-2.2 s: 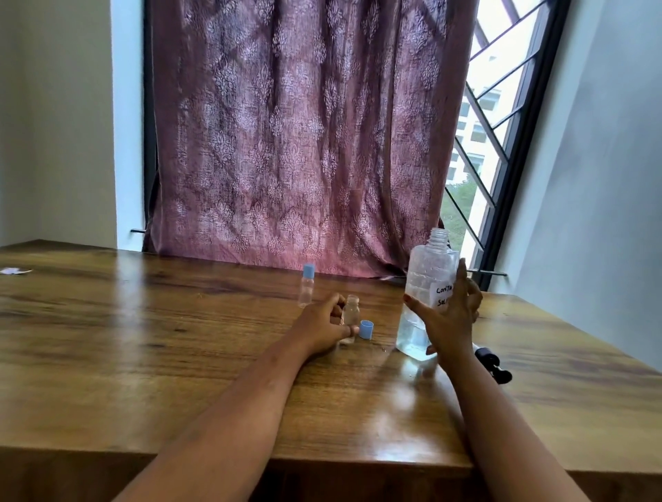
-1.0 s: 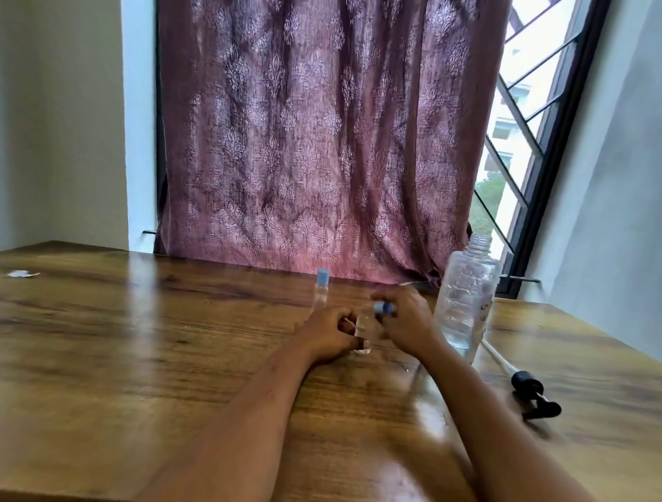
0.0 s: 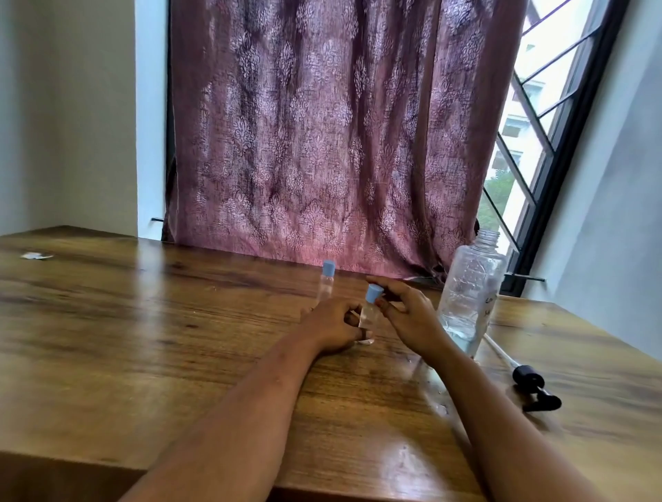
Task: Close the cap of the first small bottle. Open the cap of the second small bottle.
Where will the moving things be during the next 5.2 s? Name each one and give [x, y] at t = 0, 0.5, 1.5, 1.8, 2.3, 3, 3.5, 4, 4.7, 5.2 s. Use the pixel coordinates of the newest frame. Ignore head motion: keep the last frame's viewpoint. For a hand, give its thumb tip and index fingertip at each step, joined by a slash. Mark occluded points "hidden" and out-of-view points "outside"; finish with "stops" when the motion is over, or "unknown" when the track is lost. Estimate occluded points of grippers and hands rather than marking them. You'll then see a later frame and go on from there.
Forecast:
small clear bottle: [368, 320] [372, 321] [375, 323] [378, 325] [372, 323] [375, 323] [372, 321] [365, 299] [368, 292] [368, 285]
small blue cap: [373, 294] [379, 295] [380, 296] [388, 300] [377, 299] [380, 297] [377, 295] [374, 279] [373, 274] [372, 269]
left hand: [380, 335]/[375, 318] [384, 336]/[379, 312] [372, 339]/[382, 318] [383, 342]/[384, 320] [386, 338]/[383, 318] [384, 336]/[385, 318] [378, 321]/[370, 307] [351, 301]/[338, 273] [323, 292]/[313, 274] [315, 295]/[311, 274]
right hand: [378, 299]/[371, 280] [375, 297]/[368, 283] [375, 302]/[372, 288] [370, 305]/[386, 293] [377, 293]/[377, 279] [377, 305]/[368, 282] [366, 301]/[382, 272] [366, 300]/[365, 288] [363, 291]/[378, 276] [322, 280]/[314, 262]

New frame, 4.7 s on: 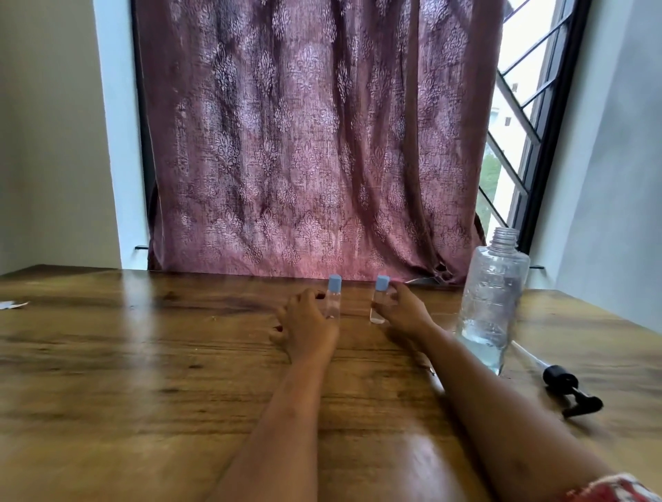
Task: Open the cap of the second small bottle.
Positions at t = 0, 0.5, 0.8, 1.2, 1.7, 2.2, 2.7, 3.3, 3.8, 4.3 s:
small clear bottle: [333, 303] [326, 307] [339, 307] [373, 332] [378, 334] stops
small blue cap: [334, 284] [338, 287] [340, 289] [375, 301] [380, 303] [380, 302] [380, 303] [380, 302] [382, 302] [382, 307]
left hand: [332, 310]/[319, 291] [325, 313]/[316, 291] [348, 309]/[334, 294] [384, 330]/[375, 309] [385, 333]/[380, 302] [385, 332]/[375, 310] stops
right hand: [373, 303]/[385, 285] [329, 297]/[318, 278] [343, 294]/[332, 280] [364, 305]/[371, 301] [368, 305]/[365, 301] [366, 304]/[367, 300] [368, 303]/[373, 300] [368, 306]/[366, 302] [365, 303]/[366, 298] [367, 295]/[373, 295]

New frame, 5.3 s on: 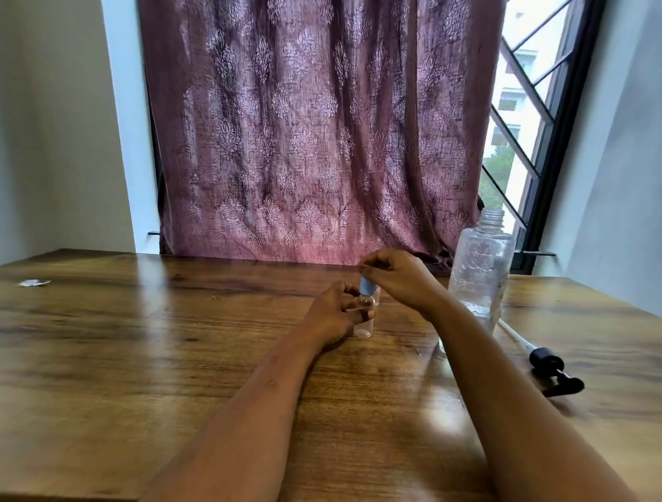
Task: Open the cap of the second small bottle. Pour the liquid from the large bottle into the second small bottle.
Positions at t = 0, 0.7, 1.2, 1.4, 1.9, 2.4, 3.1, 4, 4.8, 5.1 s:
large clear plastic bottle: [479, 277] [479, 277] [479, 277] [479, 277] [479, 277] [479, 277] [479, 284] [446, 288] [427, 301] [430, 301]
small clear bottle: [364, 314] [364, 314] [364, 313] [363, 311] [361, 309] [360, 309] [363, 311] [355, 309] stops
small blue cap: [367, 285] [371, 274] [393, 251] [391, 267] [388, 303] [384, 316] stops
left hand: [372, 314]/[362, 295] [373, 312]/[362, 294] [373, 313]/[366, 296] [371, 311]/[367, 294] [367, 307]/[365, 290] [367, 305]/[367, 290] [366, 308]/[366, 298] [358, 305]/[357, 300] stops
right hand: [358, 267]/[357, 268] [357, 279]/[360, 274] [385, 264]/[380, 250] [379, 282]/[378, 269] [380, 312]/[376, 300] [389, 317]/[389, 272] [445, 259]/[519, 241] [417, 296]/[445, 247] [408, 315]/[408, 259] [411, 317]/[410, 262]

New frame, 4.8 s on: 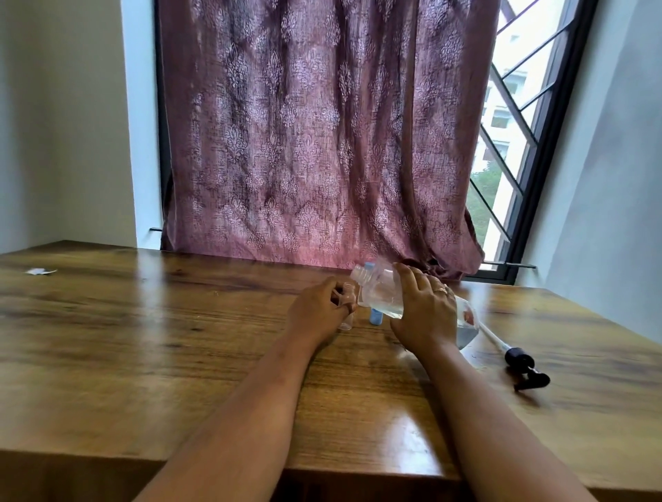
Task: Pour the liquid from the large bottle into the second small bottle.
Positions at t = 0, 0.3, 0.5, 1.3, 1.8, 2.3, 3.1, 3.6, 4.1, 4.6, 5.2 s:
large clear plastic bottle: [416, 302] [419, 302] [419, 301] [422, 299] [423, 297] [424, 296] [425, 294] [426, 293] [426, 291] stops
right hand: [398, 315]/[400, 264] [401, 316]/[402, 266] [404, 317]/[400, 265] [411, 313]/[401, 264] [412, 315]/[400, 263] [413, 312]/[398, 262] [413, 310]/[398, 260] stops

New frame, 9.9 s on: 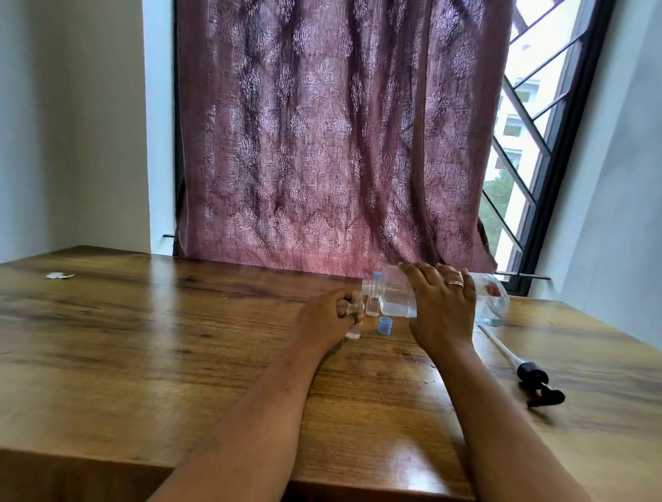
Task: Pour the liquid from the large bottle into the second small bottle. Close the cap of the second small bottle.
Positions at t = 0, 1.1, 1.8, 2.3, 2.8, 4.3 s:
right hand: [424, 316]/[406, 269] [421, 316]/[405, 269] [422, 315]/[406, 268] [418, 317]/[406, 267] [413, 312]/[411, 261] [386, 319]/[376, 295]

